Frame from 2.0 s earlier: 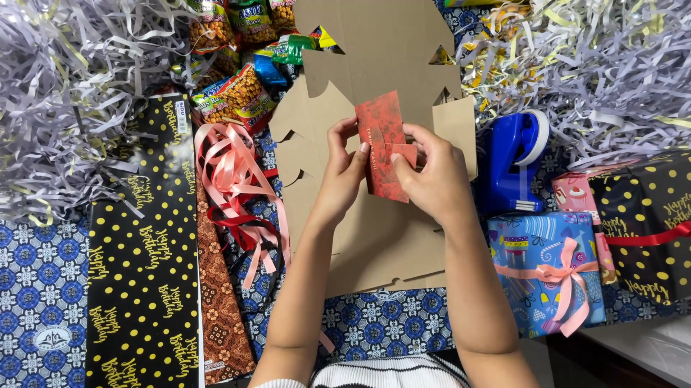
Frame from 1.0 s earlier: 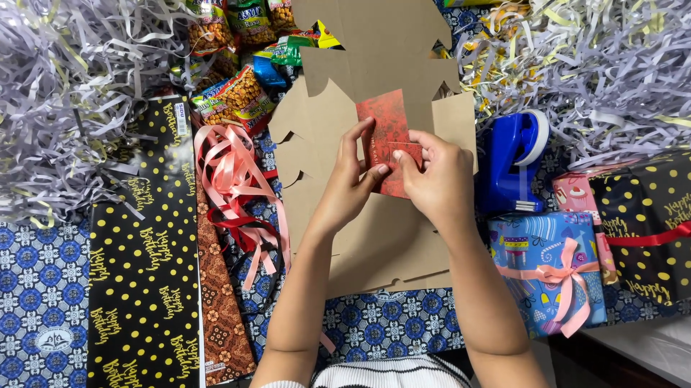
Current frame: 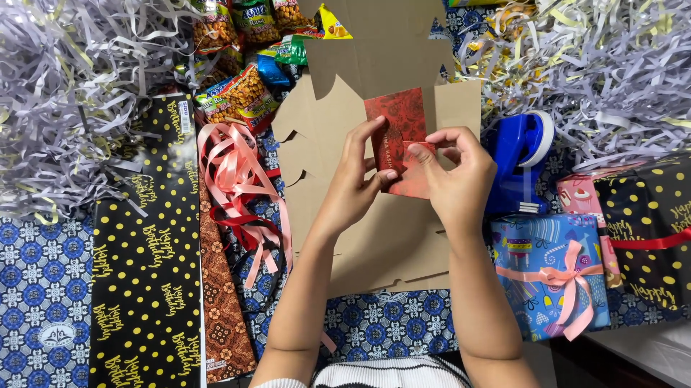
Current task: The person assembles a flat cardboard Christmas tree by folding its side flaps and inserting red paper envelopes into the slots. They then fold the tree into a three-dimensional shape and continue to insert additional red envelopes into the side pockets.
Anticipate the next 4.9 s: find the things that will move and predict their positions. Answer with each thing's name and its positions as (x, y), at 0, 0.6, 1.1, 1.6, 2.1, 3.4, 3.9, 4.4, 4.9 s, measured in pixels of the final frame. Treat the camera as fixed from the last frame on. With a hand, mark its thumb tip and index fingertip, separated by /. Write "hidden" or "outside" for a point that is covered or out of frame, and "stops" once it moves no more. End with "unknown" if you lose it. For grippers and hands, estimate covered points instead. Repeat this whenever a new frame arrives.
red and brown foldable cardboard box: (389, 95) (383, 98) (379, 103) (395, 111) (399, 125) (378, 128) (378, 132) stops
left hand: (394, 167)/(382, 117) (373, 168)/(363, 134) (376, 176)/(315, 135) (326, 157)/(321, 127) (302, 137)/(311, 128) (302, 135)/(296, 122) (303, 135)/(308, 124) (305, 137)/(304, 125) (305, 141)/(302, 134)
right hand: (408, 143)/(432, 142) (374, 154)/(389, 149) (328, 148)/(345, 139) (421, 138)/(444, 106) (392, 168)/(404, 145) (330, 122)/(317, 112) (322, 138)/(315, 116) (318, 134)/(313, 113) (327, 129)/(311, 106)

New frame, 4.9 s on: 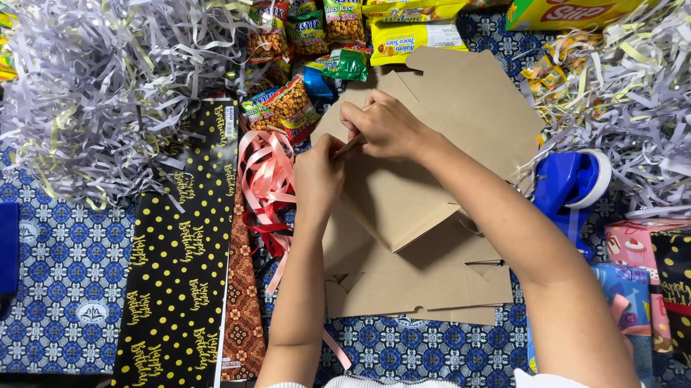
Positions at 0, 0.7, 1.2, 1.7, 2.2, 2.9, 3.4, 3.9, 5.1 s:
red and brown foldable cardboard box: (417, 160) (414, 144) (418, 166) (420, 163) (423, 162) (360, 155) (326, 140) (334, 145) (328, 142)
left hand: (343, 160)/(341, 152) (333, 185)/(337, 169) (352, 182)/(353, 172) (350, 183)/(363, 155) (343, 176)/(358, 162) (376, 225)/(343, 166) (383, 192)/(336, 161) (402, 196)/(345, 161) (378, 207)/(348, 169)
right hand: (365, 148)/(353, 126) (456, 176)/(477, 182) (477, 204)/(484, 185) (467, 191)/(478, 164) (367, 217)/(372, 196) (452, 239)/(423, 203) (426, 232)/(444, 226) (425, 220)/(423, 215) (404, 223)/(405, 212)

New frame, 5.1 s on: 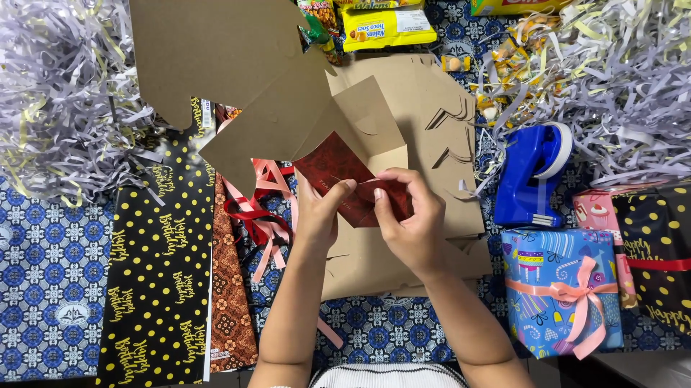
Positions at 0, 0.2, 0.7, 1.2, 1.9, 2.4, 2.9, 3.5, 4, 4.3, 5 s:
red and brown foldable cardboard box: (302, 116) (305, 119) (312, 122) (321, 119) (325, 124) (332, 126) (328, 123) (346, 123) (400, 115) (404, 114) (407, 115)
left hand: (356, 181)/(325, 146) (358, 179)/(326, 144) (366, 192)/(334, 150) (373, 187)/(314, 136) (366, 181)/(312, 123) (375, 191)/(322, 132) (369, 181)/(321, 126) (373, 184)/(318, 134) (397, 220)/(363, 130) (396, 219)/(370, 133) (394, 213)/(370, 135)
right hand: (380, 190)/(380, 179) (376, 191)/(377, 178) (379, 190)/(384, 191) (376, 207)/(388, 169) (376, 197)/(383, 178) (378, 197)/(394, 198) (377, 221)/(380, 174) (388, 206)/(393, 208) (387, 188)/(391, 185) stops

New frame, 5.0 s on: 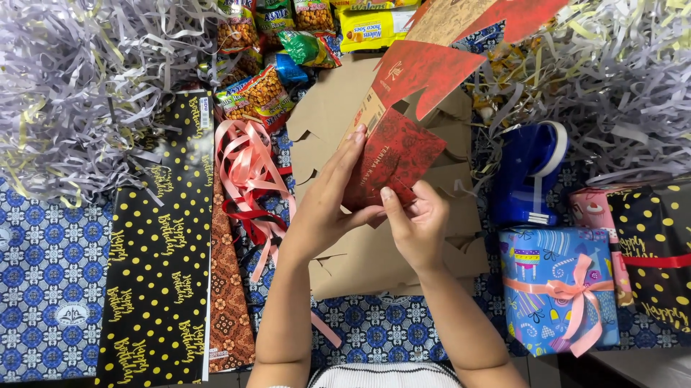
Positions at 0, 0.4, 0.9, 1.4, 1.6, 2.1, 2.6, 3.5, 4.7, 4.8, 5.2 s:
red and brown foldable cardboard box: (402, 113) (400, 117) (404, 117) (399, 117) (396, 116) (400, 117) (395, 116) (360, 122) (371, 125) stops
left hand: (390, 210)/(365, 134) (382, 222)/(362, 140) (389, 224)/(372, 142) (381, 216)/(364, 140) (378, 215)/(361, 140) (384, 218)/(368, 141) (378, 210)/(361, 138) (324, 167)/(308, 136) (380, 193)/(385, 157) (398, 174)/(404, 144) (392, 163)/(409, 147)
right hand: (385, 189)/(383, 187) (383, 199)/(388, 209) (389, 195)/(387, 213) (389, 194)/(397, 222) (376, 200)/(381, 208) (383, 195)/(390, 218) (384, 194)/(390, 219) (423, 148)/(445, 119) (438, 126)/(464, 111) (436, 127)/(463, 107) (434, 129)/(460, 102)

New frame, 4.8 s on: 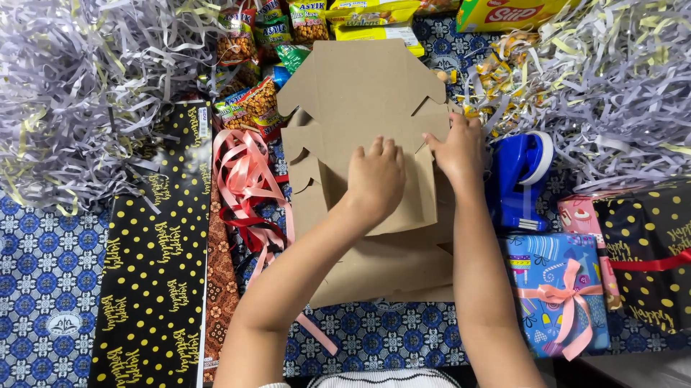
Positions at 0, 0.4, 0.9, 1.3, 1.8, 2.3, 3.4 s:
left hand: (391, 181)/(397, 152) (386, 171)/(402, 156) (398, 173)/(406, 149) (402, 172)/(408, 147) (397, 171)/(406, 142) (398, 176)/(407, 148) (400, 179)/(413, 146)
right hand: (428, 136)/(453, 117) (426, 138)/(450, 113) (425, 133)/(449, 111) (442, 123)/(452, 109) (438, 122)/(445, 107) (435, 124)/(444, 111) (426, 128)/(424, 111)

